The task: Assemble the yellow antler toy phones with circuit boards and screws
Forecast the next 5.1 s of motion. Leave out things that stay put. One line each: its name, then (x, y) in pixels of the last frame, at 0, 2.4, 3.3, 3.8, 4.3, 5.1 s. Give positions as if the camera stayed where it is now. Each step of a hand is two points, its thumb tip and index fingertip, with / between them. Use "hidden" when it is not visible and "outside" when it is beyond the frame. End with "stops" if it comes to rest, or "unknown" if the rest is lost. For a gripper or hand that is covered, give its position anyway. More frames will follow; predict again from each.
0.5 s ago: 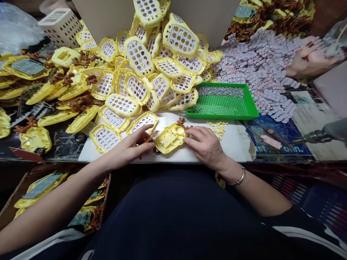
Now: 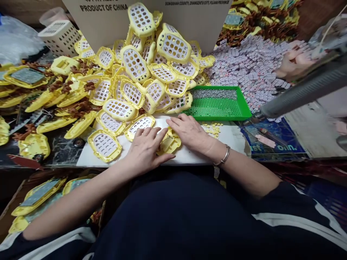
yellow toy phone back shell: (170, 142) (184, 147) (182, 147) hidden hidden (175, 146)
brown antler piece: hidden (195, 143) (258, 179) hidden hidden hidden
left hand: (172, 153)/(166, 129) (174, 151)/(195, 140) (179, 152)/(191, 140) unknown
right hand: (173, 127)/(167, 123) (191, 151)/(191, 131) (263, 195)/(243, 175) unknown

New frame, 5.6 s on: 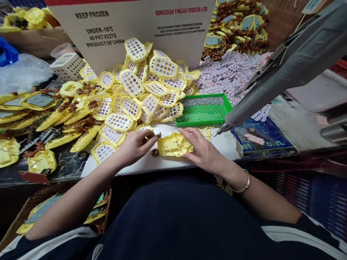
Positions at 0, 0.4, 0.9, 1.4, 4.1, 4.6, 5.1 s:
yellow toy phone back shell: (175, 144) (180, 140) (180, 142) (183, 143) hidden hidden hidden
green circuit board with speaker: (152, 137) (157, 137) (165, 137) (170, 139) hidden hidden hidden
left hand: (159, 138)/(154, 145) (164, 134)/(158, 140) (173, 130)/(167, 135) (176, 132)/(173, 133) (75, 88)/(79, 89) unknown
right hand: (183, 152)/(176, 127) (190, 146)/(178, 126) (182, 151)/(181, 125) (183, 153)/(183, 128) (190, 157)/(178, 159) (178, 147)/(171, 147) unknown

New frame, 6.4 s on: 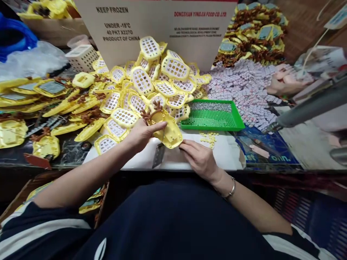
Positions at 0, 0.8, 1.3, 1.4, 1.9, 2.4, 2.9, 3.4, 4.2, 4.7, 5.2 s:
yellow phone shell with antlers: (166, 129) (164, 150) (164, 150) (164, 150) (164, 150) (165, 148) (166, 148) (168, 148) (171, 149) (170, 148) (164, 146)
green circuit board with speaker: (158, 155) (166, 160) (143, 156) (143, 154) (149, 148) (150, 149) (150, 147) (167, 133) (189, 134) (186, 131) (184, 141)
left hand: (170, 122)/(167, 114) (171, 157)/(161, 132) (149, 157)/(148, 145) (149, 152)/(147, 142) (154, 149)/(151, 139) (155, 149)/(152, 139) (154, 148)/(151, 138) (162, 140)/(163, 131) (171, 145)/(173, 138) (171, 146)/(173, 145) (170, 150)/(168, 155)
right hand: (183, 149)/(177, 147) (186, 163)/(184, 160) (169, 149)/(169, 149) (172, 142)/(171, 142) (173, 147)/(172, 147) (174, 149)/(173, 149) (175, 149)/(176, 151) (177, 136)/(173, 136) (180, 139)/(183, 119) (182, 134)/(187, 128) (181, 146)/(182, 129)

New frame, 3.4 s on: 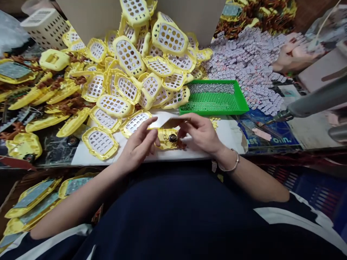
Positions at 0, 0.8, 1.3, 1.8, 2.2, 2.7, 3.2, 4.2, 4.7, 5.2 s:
yellow phone shell with antlers: (167, 139) (170, 139) (169, 138) (162, 136) (160, 136) (160, 137) (159, 137) (173, 142) stops
green circuit board with speaker: (165, 121) (189, 121) (186, 118) (184, 129) (176, 127) (171, 129) (169, 131) (172, 141) stops
left hand: (160, 130)/(160, 120) (169, 134)/(172, 126) (170, 135)/(173, 134) (170, 140)/(167, 145) (171, 147)/(169, 144) (171, 149)/(168, 144) (171, 149)/(167, 145) (177, 151)/(166, 122) (172, 151)/(164, 124) (172, 152)/(164, 125)
right hand: (177, 124)/(172, 124) (180, 127)/(182, 104) (182, 122)/(187, 114) (182, 135)/(182, 116) (178, 129)/(174, 125) (174, 130)/(164, 123) (172, 130)/(164, 124) (173, 135)/(169, 136) (175, 147)/(170, 137) (175, 148)/(171, 137)

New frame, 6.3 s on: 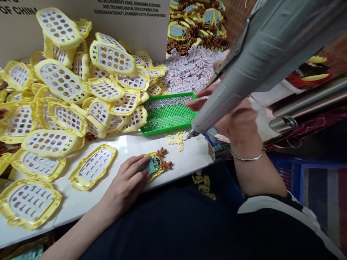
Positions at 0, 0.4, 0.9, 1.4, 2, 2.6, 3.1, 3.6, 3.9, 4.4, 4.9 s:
yellow phone shell with antlers: (152, 166) (158, 163) (158, 162) (157, 162) (158, 161) (155, 163) (156, 163) (155, 164) (149, 168) (150, 168) (152, 166)
green circuit board with speaker: (150, 166) (157, 163) (157, 162) (157, 162) (157, 161) (155, 162) (155, 163) (155, 163) (148, 167) (150, 166) (153, 164)
gray electric screwdriver: (260, 61) (245, 44) (228, 59) (227, 62) (231, 61) (191, 107) (188, 100) (204, 100) (208, 107) (216, 116) (212, 112)
left hand: (146, 172)/(148, 175) (151, 170)/(155, 171) (152, 170)/(157, 171) (151, 170)/(156, 170) (153, 171)/(155, 172) (153, 172)/(153, 173) (153, 172)/(153, 174) (153, 172)/(152, 173) (153, 171)/(151, 161) (155, 169)/(151, 168) (160, 170)/(152, 169)
right hand: (246, 111)/(206, 103) (214, 63)/(206, 53) (204, 72)/(201, 64) (198, 80)/(195, 74) (170, 91)/(171, 70) (149, 138)/(155, 115) (139, 143)/(155, 127) (159, 135)/(166, 107) (160, 144)/(166, 108) (162, 159)/(165, 113) (161, 160)/(162, 113)

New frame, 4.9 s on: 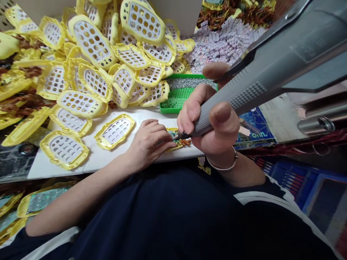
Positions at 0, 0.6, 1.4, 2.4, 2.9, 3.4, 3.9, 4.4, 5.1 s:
yellow phone shell with antlers: (170, 139) (171, 138) (171, 137) (175, 134) (175, 133) (171, 134) (162, 138) stops
green circuit board with speaker: (171, 138) (170, 137) (171, 136) (175, 133) (174, 133) (170, 134) (161, 136) (159, 137) (157, 137)
gray electric screwdriver: (271, 72) (238, 77) (215, 84) (300, 24) (285, 36) (258, 52) (180, 98) (179, 102) hidden
left hand: (177, 143)/(170, 142) (171, 145)/(173, 138) (172, 145)/(174, 139) (168, 141)/(173, 134) (168, 141)/(175, 135) (165, 146)/(163, 122) (165, 145)/(161, 124) (165, 145)/(161, 124) (163, 144)/(160, 127)
right hand: (210, 110)/(209, 71) (198, 96)/(205, 71) (176, 103)/(186, 90) (246, 51)/(252, 44) (235, 61)/(240, 58) (239, 43)/(243, 40) (145, 129)/(153, 97) (143, 131)/(152, 101) unknown

